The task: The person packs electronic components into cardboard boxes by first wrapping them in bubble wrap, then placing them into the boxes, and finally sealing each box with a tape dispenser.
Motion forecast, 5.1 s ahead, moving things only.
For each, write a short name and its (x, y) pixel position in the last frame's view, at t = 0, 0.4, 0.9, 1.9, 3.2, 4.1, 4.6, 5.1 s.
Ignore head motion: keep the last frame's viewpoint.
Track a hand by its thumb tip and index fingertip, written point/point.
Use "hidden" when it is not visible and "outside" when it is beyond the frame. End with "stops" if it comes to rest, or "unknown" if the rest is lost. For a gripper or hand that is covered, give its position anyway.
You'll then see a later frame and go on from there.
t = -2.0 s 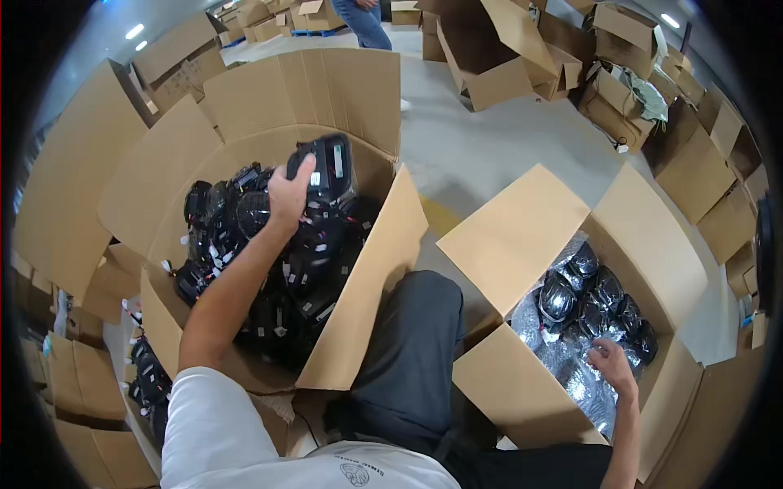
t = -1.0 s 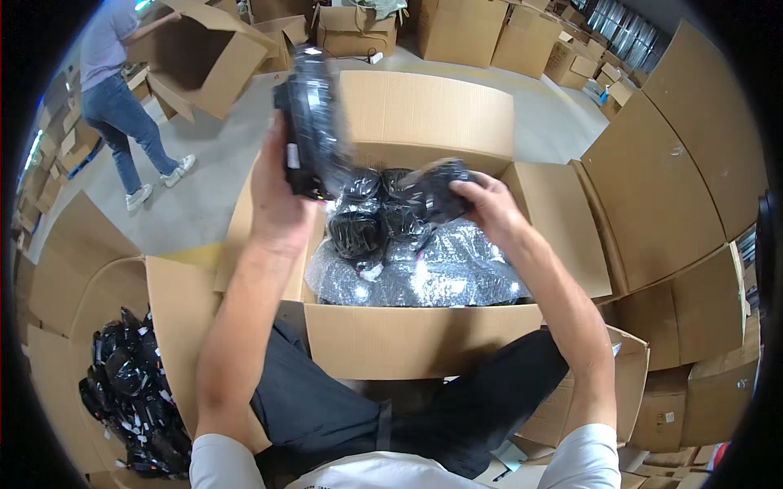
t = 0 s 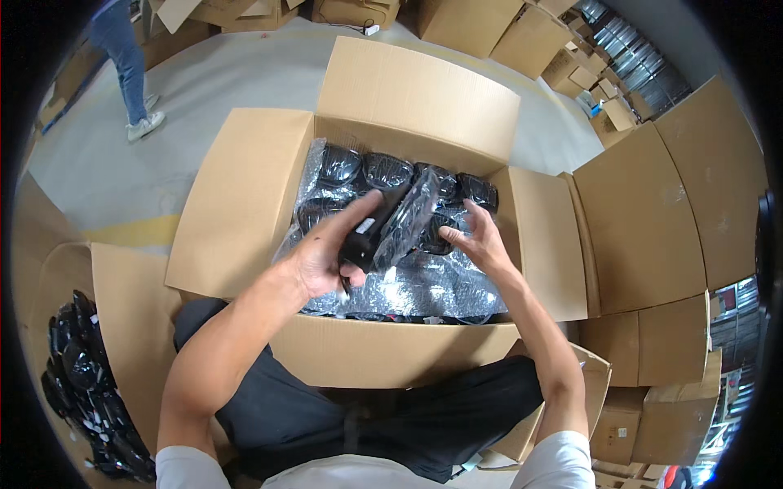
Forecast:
black plastic-wrapped display unit: (394, 222) (448, 195) (473, 231) (475, 238) stops
black plastic-wrapped display unit: hidden hidden hidden (72, 326) (286, 195) (308, 280) (302, 296) (302, 296)
black plastic-wrapped display unit: hidden hidden hidden (57, 344) (267, 71) (248, 116) (327, 160) (392, 285)
left hand: (369, 192)/(391, 220) (392, 215)/(398, 242) (392, 218)/(390, 236) (81, 331)/(59, 320) (200, 93)/(296, 73) (207, 108)/(256, 109) (325, 154)/(328, 160) (366, 257)/(364, 226)
right hand: (441, 233)/(465, 206) (470, 200)/(460, 194) (496, 236)/(503, 223) (491, 241)/(496, 237) (356, 227)/(347, 98) (330, 277)/(337, 276) (356, 207)/(382, 163) (394, 261)/(398, 264)

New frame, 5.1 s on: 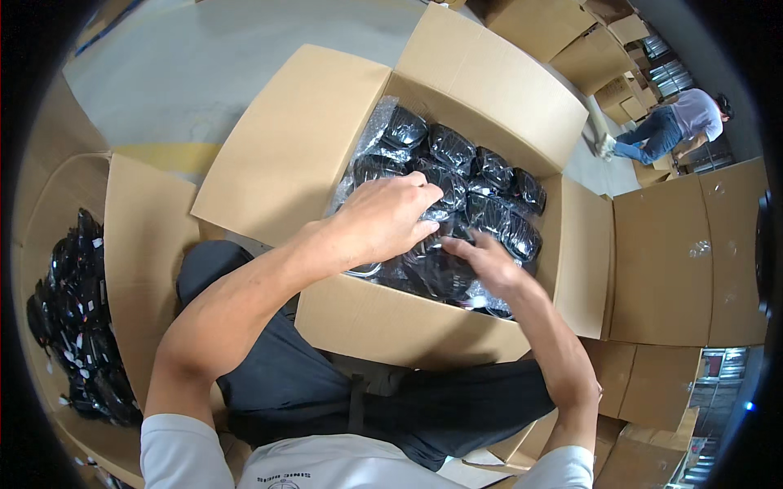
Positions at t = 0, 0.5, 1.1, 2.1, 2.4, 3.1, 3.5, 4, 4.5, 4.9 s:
black plastic-wrapped display unit: (438, 263) (431, 265) (422, 267) stops
black plastic-wrapped display unit: hidden hidden hidden hidden hidden (358, 353) (351, 370) hidden hidden hidden
black plastic-wrapped display unit: hidden hidden hidden (87, 391) (49, 342) (534, 227) (467, 190) (477, 235) (455, 263) (396, 367)
left hand: (429, 229)/(431, 197) (406, 253)/(407, 245) (85, 331)/(78, 330) (68, 397)/(71, 398) unknown
right hand: (447, 239)/(445, 244) (443, 257)/(450, 242) (462, 255)/(464, 245) (469, 270)/(468, 255) (465, 270)/(465, 251) (352, 310)/(346, 239) (377, 296)/(374, 273) (336, 348)/(326, 332) (347, 374)/(336, 355) (391, 397)/(380, 376)

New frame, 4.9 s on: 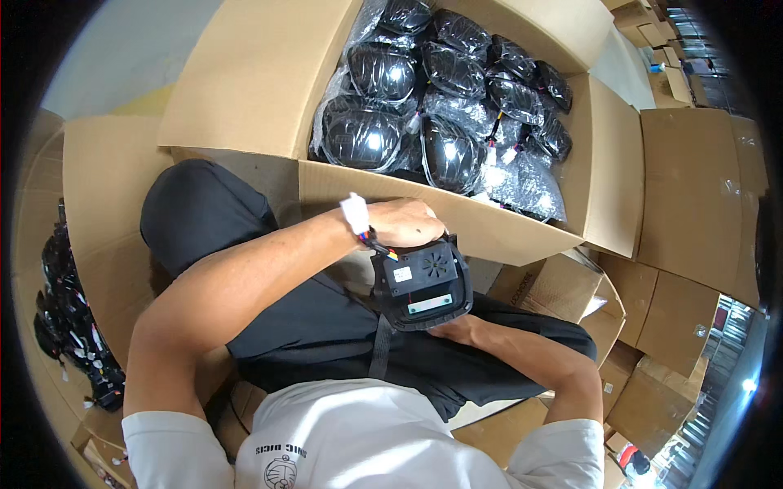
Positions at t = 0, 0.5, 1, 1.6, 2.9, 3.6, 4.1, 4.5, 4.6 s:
black plastic-wrapped display unit: hidden (524, 249) (564, 107) (515, 183) (509, 180) stops
black plastic-wrapped display unit: (422, 284) (433, 255) (487, 161) (466, 90) (551, 199) stops
clear bubble wrap sheet: hidden hidden hidden hidden hidden (594, 331) (558, 318) (573, 319) (579, 321)
left hand: (433, 237)/(417, 242) (427, 188)/(452, 213) (447, 79)/(488, 99) (399, 35)/(425, 47) (503, 153)/(507, 160) (427, 213)/(429, 187) (426, 213)/(424, 191) (434, 214)/(429, 189) (433, 213)/(427, 188)
right hand: (415, 317)/(402, 293) (535, 236)/(530, 194) (570, 121)/(554, 104) (533, 173)/(522, 163) (557, 177)/(574, 167) (612, 234)/(617, 221) (565, 325)/(563, 327) (577, 320)/(573, 321) (588, 321)/(584, 321)

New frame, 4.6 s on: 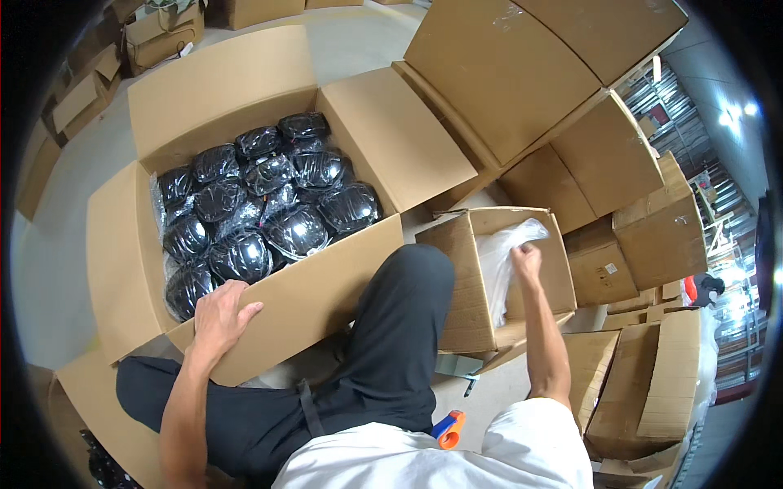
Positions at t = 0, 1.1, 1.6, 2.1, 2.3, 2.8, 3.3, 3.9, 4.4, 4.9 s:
clear bubble wrap sheet: (504, 254) (509, 127) (255, 128) (211, 210) (204, 222) (225, 210) (239, 206) (233, 211) (245, 193) (254, 197)
left hand: (256, 307)/(243, 294) (379, 126)/(409, 135) (179, 107)/(193, 105) (125, 221)/(126, 226) (111, 237)/(113, 242) (121, 239)/(122, 238) (221, 261)/(208, 233) (244, 276)/(229, 237) (127, 346)/(113, 326) unknown
right hand: (512, 246)/(510, 249) (601, 275)/(583, 263) (509, 68)/(496, 63) (303, 172)/(308, 157) (300, 167)/(308, 160) (337, 110)/(340, 101) (343, 115)/(338, 101) (306, 183)/(300, 152) (324, 175)/(317, 153) (349, 152)/(344, 140)

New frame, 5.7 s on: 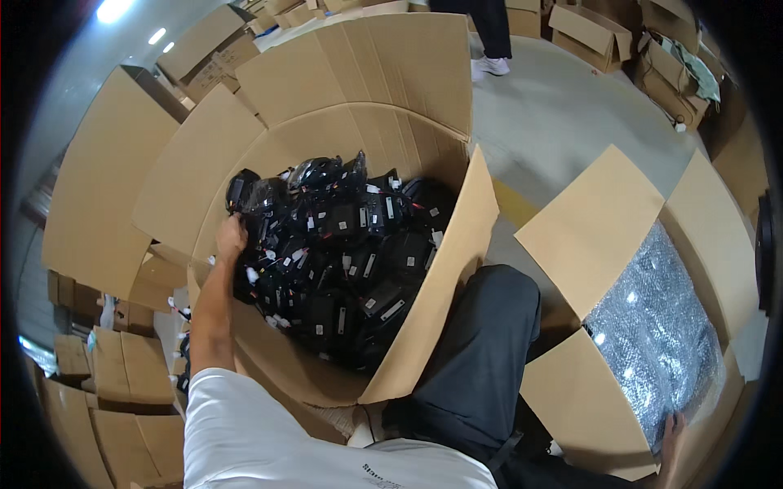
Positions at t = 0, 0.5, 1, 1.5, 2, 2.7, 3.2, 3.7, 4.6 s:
black plastic-wrapped display unit: (263, 198) (266, 155) (634, 215) (718, 305) (665, 247) (648, 247) stops
black plastic-wrapped display unit: (242, 189) (255, 120) (630, 171) (648, 371) (658, 316) (683, 304) (681, 280) (674, 284) (674, 284)
black plastic-wrapped display unit: hidden (259, 208) (619, 292) (687, 390) (694, 347) (685, 354) (670, 363) (670, 377) (725, 328)
left hand: (237, 221)/(237, 219) (216, 170)/(226, 168) (615, 203)/(606, 206) (669, 337)/(657, 331) (663, 363)/(645, 365) (659, 368)/(648, 362) (631, 381)/(645, 349) (630, 377)/(645, 336) (685, 312)/(673, 300)
right hand: (671, 417)/(678, 410) (671, 382)/(677, 374) (678, 293)/(656, 276) (737, 314)/(738, 303) (687, 243)/(680, 244) (702, 286)/(684, 294) (691, 284)/(687, 281) (681, 320)/(679, 324) (701, 330)/(690, 318)

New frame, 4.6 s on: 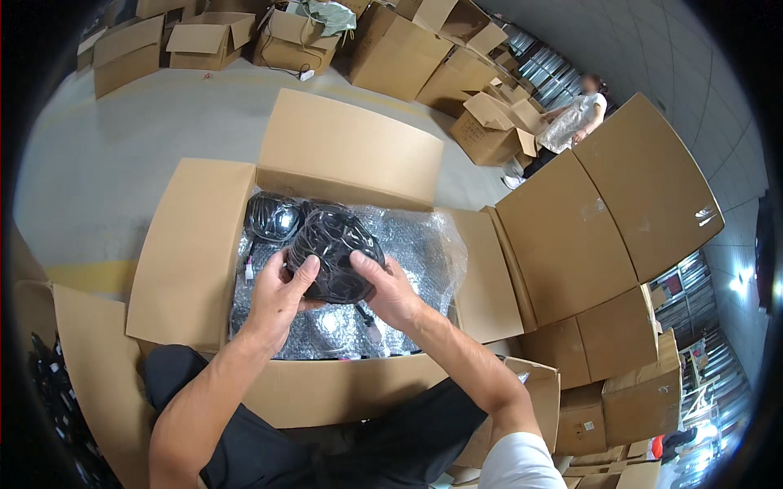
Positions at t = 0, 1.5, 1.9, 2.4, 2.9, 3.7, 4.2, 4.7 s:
black plastic-wrapped display unit: (335, 257) (365, 235) (355, 242) stops
black plastic-wrapped display unit: hidden hidden hidden hidden hidden (55, 354) hidden (350, 190)
black plastic-wrapped display unit: hidden hidden hidden hidden hidden (51, 370) hidden (258, 160)
left hand: (314, 258)/(307, 250) (288, 281)/(277, 263) unknown
right hand: (358, 250)/(342, 248) (369, 239)/(386, 240) (385, 243)/(393, 235) (389, 251)/(394, 247) (393, 258)/(398, 251) (369, 266)/(378, 260) (355, 244)/(356, 226) (412, 209)/(343, 157)

